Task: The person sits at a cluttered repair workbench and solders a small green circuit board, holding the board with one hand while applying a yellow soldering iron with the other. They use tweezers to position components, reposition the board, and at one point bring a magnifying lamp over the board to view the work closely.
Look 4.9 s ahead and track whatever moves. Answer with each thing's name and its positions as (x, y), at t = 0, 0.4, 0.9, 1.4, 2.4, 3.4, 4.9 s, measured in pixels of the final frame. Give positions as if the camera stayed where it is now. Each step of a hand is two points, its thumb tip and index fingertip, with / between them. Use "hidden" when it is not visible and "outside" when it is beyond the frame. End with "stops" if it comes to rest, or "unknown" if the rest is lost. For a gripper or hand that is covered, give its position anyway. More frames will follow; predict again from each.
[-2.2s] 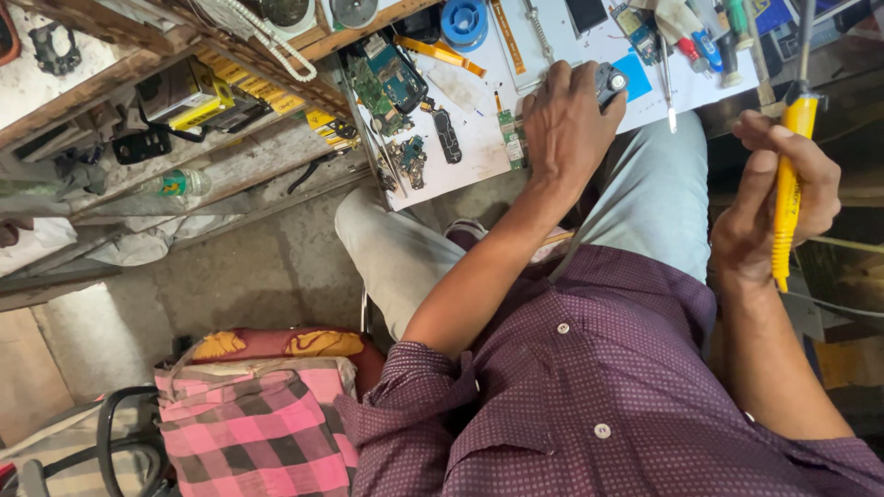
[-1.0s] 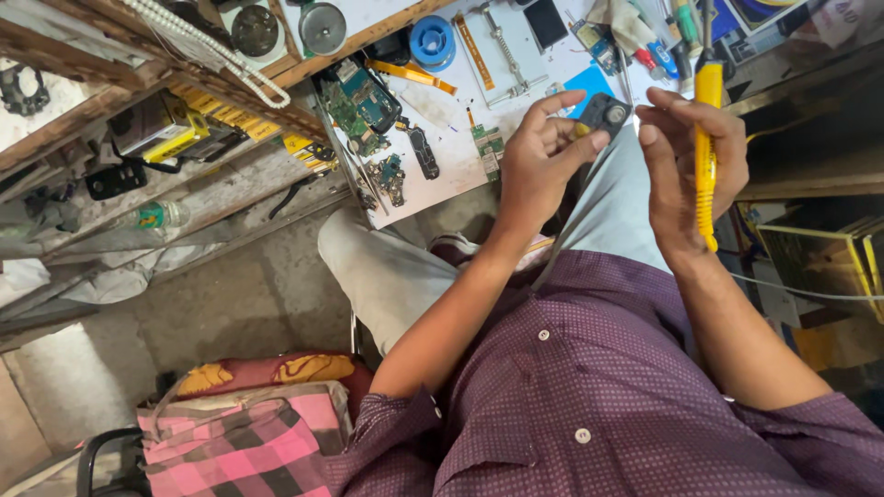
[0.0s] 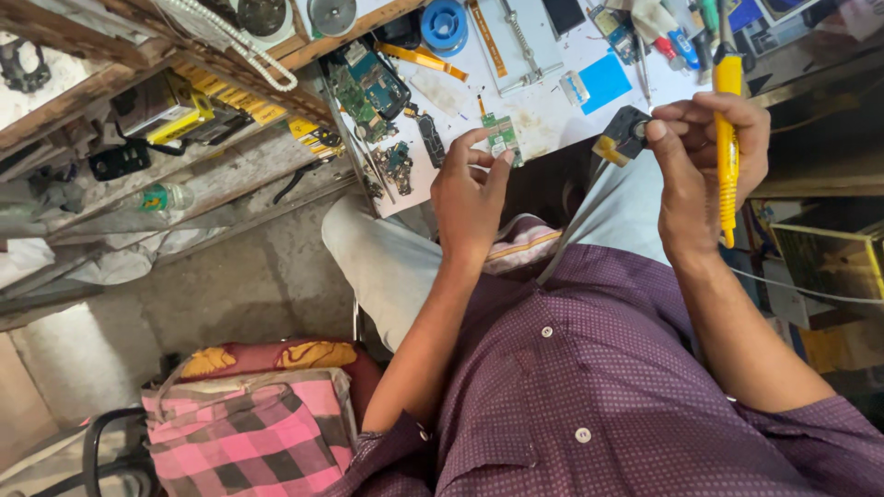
yellow soldering iron: (728, 94) (715, 109) (709, 102) (705, 82) (680, 71) (652, 80) (624, 92)
black phone speaker module: (626, 133) (617, 143) (614, 139) (610, 123) (589, 109) (572, 118) (560, 137)
small green circuit board: (501, 139) (490, 139) (481, 138) (530, 151) (565, 145) (558, 148) (547, 174)
left hand: (513, 157)/(490, 132) (512, 144)/(460, 104) (493, 150)/(459, 118) (544, 166)/(524, 118) (571, 167)/(547, 118) (566, 166)/(541, 121) (540, 154)/(541, 137)
right hand: (654, 126)/(704, 106) (646, 139)/(691, 121) (643, 134)/(686, 116) (637, 115)/(682, 90) (615, 103)/(659, 74) (590, 122)/(627, 90) (574, 157)/(601, 104)

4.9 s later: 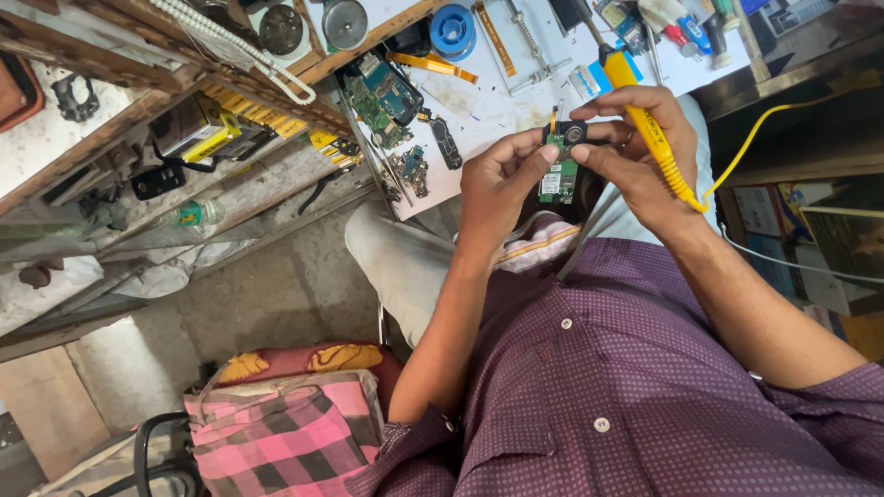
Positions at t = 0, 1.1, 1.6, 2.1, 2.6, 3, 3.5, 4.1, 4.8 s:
yellow soldering iron: (628, 86) (638, 86) (662, 76) (649, 81) stops
black phone speaker module: (568, 134) (581, 132) (592, 123) (585, 130) stops
small green circuit board: (558, 171) (571, 172) (578, 174) (576, 183) (574, 184) (575, 186) (575, 185) (573, 180) (579, 187)
left hand: (549, 152)/(550, 135) (566, 169)/(559, 133) (572, 175)/(566, 137) (572, 174)/(567, 144) (572, 177)/(563, 141) (574, 181)/(563, 141) (573, 178)/(561, 142) (572, 173)/(559, 133) (579, 180)/(569, 148)
right hand: (582, 153)/(607, 99) (594, 135)/(619, 92) (608, 122)/(639, 82) (604, 128)/(630, 85) (602, 131)/(628, 87) (600, 130)/(624, 85) (599, 132)/(625, 91) (600, 130)/(626, 89) (598, 122)/(626, 86)

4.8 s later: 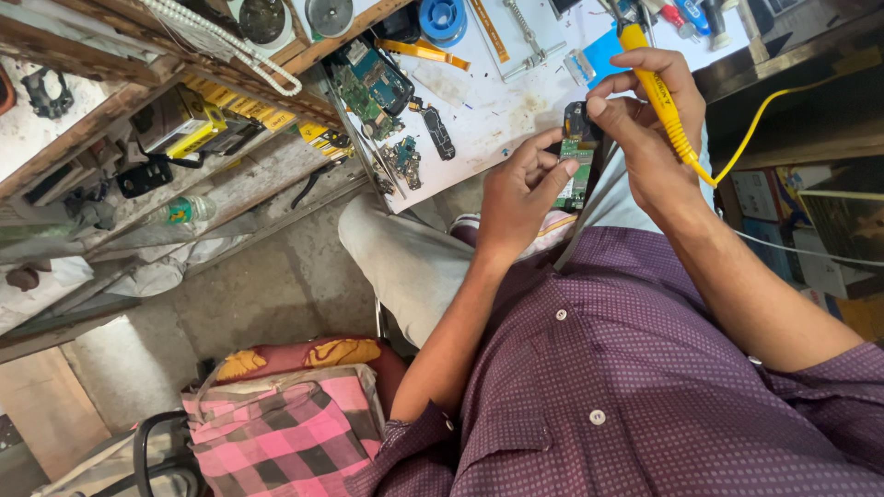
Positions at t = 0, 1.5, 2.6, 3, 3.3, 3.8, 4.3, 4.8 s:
yellow soldering iron: (641, 61) (640, 65) (627, 73) (627, 73) (635, 71) (632, 73) stops
right hand: (591, 106)/(619, 68) (592, 114)/(624, 73) (585, 126)/(613, 75) (584, 127)/(611, 84) (591, 122)/(620, 74) (588, 125)/(615, 76) (597, 110)/(614, 83) (596, 112)/(612, 85)

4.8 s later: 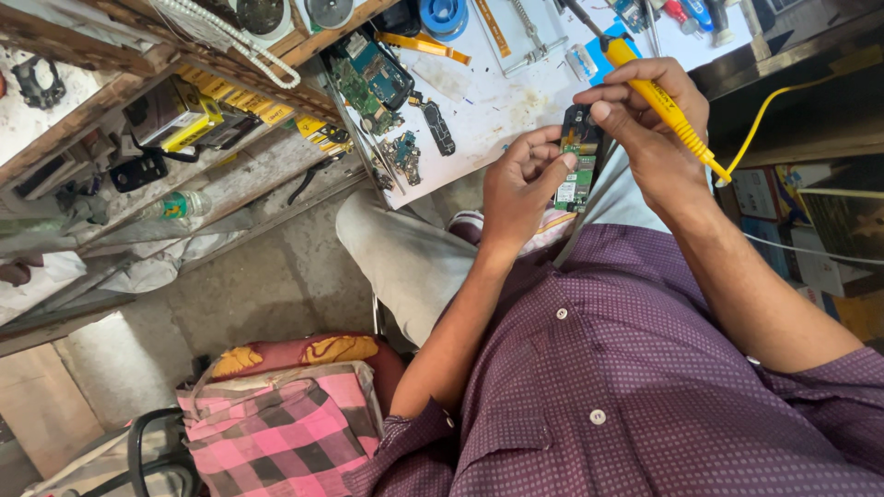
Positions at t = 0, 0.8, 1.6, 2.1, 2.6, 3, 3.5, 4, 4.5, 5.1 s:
yellow soldering iron: (634, 72) (632, 70) (620, 73) (615, 68) (613, 64) (625, 58) (669, 97) (662, 118) (755, 116) (783, 99)
black phone speaker module: (580, 123) (581, 128) (572, 133) (556, 115) (563, 113) (540, 108) (473, 97) (463, 103) stops
small green circuit board: (575, 178) (577, 182) (576, 185) (559, 169) (564, 167) (547, 161) (489, 144) (474, 150) stops
metal tweezers: (389, 164) (389, 164) (389, 164) (389, 164) (389, 164) (389, 164) (389, 164) (389, 164) (389, 164) (343, 140)
left hand: (570, 159)/(562, 131) (574, 164)/(566, 135) (569, 167)/(570, 145) (551, 149)/(547, 131) (556, 148)/(551, 126) (537, 142)/(530, 125) (479, 119)/(469, 107) (467, 126)/(450, 114) (338, 118)/(344, 124) (367, 155)/(362, 167)
right hand: (598, 106)/(615, 79) (592, 118)/(613, 78) (586, 122)/(603, 82) (576, 119)/(597, 81) (571, 121)/(593, 76) (596, 100)/(604, 79) (650, 126)/(653, 105) (639, 136)/(648, 110) (734, 133)/(758, 105) (802, 129)/(784, 98)

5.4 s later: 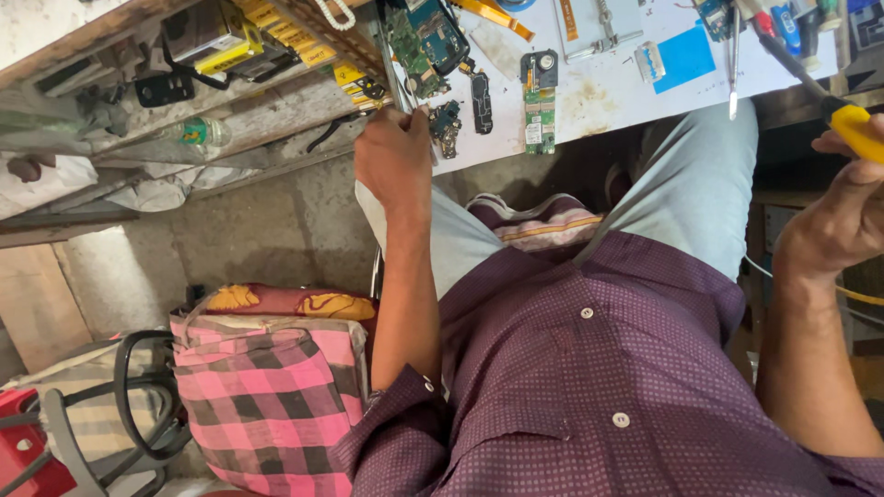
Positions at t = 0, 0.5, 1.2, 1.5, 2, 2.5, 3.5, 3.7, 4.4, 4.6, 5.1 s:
yellow soldering iron: (859, 131) (850, 130) (805, 139) (816, 140) (830, 132) (830, 127) (828, 132) (826, 133) (784, 149) (808, 133) (792, 90)
small green circuit board: (540, 120) (540, 120) (540, 120) (540, 120) (540, 120) (540, 120) (540, 120) (540, 120) (536, 126) (545, 112) (600, 95)
metal tweezers: (398, 86) (396, 84) (407, 78) (445, 91) (454, 139) (460, 108) (448, 102) (491, 131) (498, 117) (494, 109) (544, 84)
left hand: (420, 108)/(411, 125) (414, 113)/(406, 123) (402, 105)/(406, 77) (425, 111)/(427, 104) (417, 133)/(425, 128) (455, 112)/(447, 98) (478, 113)/(480, 96) (520, 145)/(503, 146) (533, 132)/(514, 118) (527, 126)/(515, 120) (577, 104)/(562, 99)
right hand: (876, 162)/(869, 122) (866, 162)/(857, 120) (807, 166)/(814, 129) (835, 169)/(827, 129) (872, 166)/(837, 124) (868, 157)/(828, 119) (882, 164)/(833, 143) (875, 161)/(831, 139) (812, 162)/(796, 139) (818, 152)/(809, 122) (772, 107)/(779, 82)

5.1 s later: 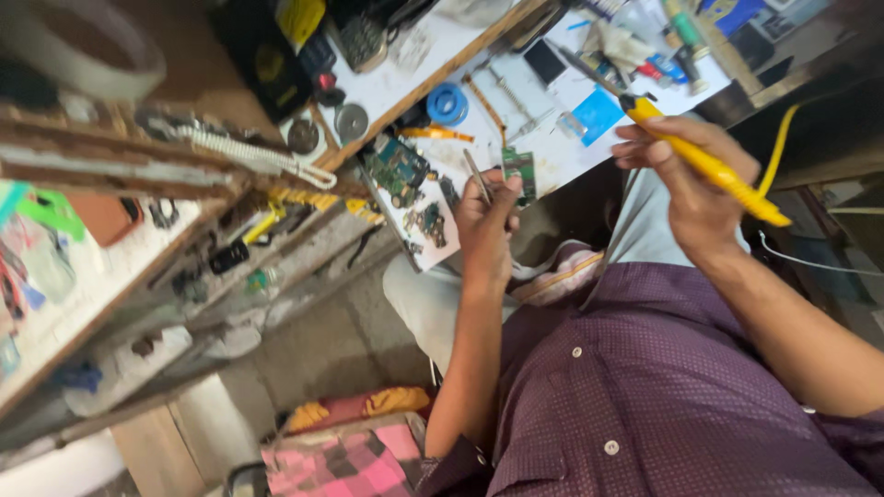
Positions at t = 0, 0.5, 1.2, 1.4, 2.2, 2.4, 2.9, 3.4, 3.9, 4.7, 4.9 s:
yellow soldering iron: (663, 127) (690, 83) (686, 85) (685, 86) (684, 88) (683, 90) (679, 95) (672, 98) (673, 96) (683, 94) (683, 94)
small green circuit board: (518, 177) (634, 139) (641, 139) (638, 140) (636, 142) (635, 142) (621, 153) (598, 156) (581, 165) (611, 176) (612, 176)
metal tweezers: (478, 179) (556, 145) (561, 149) (560, 151) (561, 153) (562, 153) (583, 161) (561, 154) (543, 147) (557, 151) (557, 150)
left hand: (515, 182)/(505, 181) (607, 148)/(588, 140) (608, 151)/(588, 127) (606, 152)/(588, 129) (603, 154)/(588, 139) (603, 152)/(586, 134) (615, 168)/(589, 137) (554, 157)/(573, 148) (545, 162)/(571, 154) (567, 174)/(591, 169) (572, 176)/(592, 169)
right hand: (653, 144)/(652, 124) (635, 127)/(665, 89) (635, 126)/(662, 88) (636, 124)/(662, 88) (634, 127)/(659, 92) (633, 128)/(657, 93) (620, 137)/(646, 104) (618, 138)/(639, 114) (617, 140)/(643, 110) (614, 143)/(648, 108) (618, 139)/(651, 108)

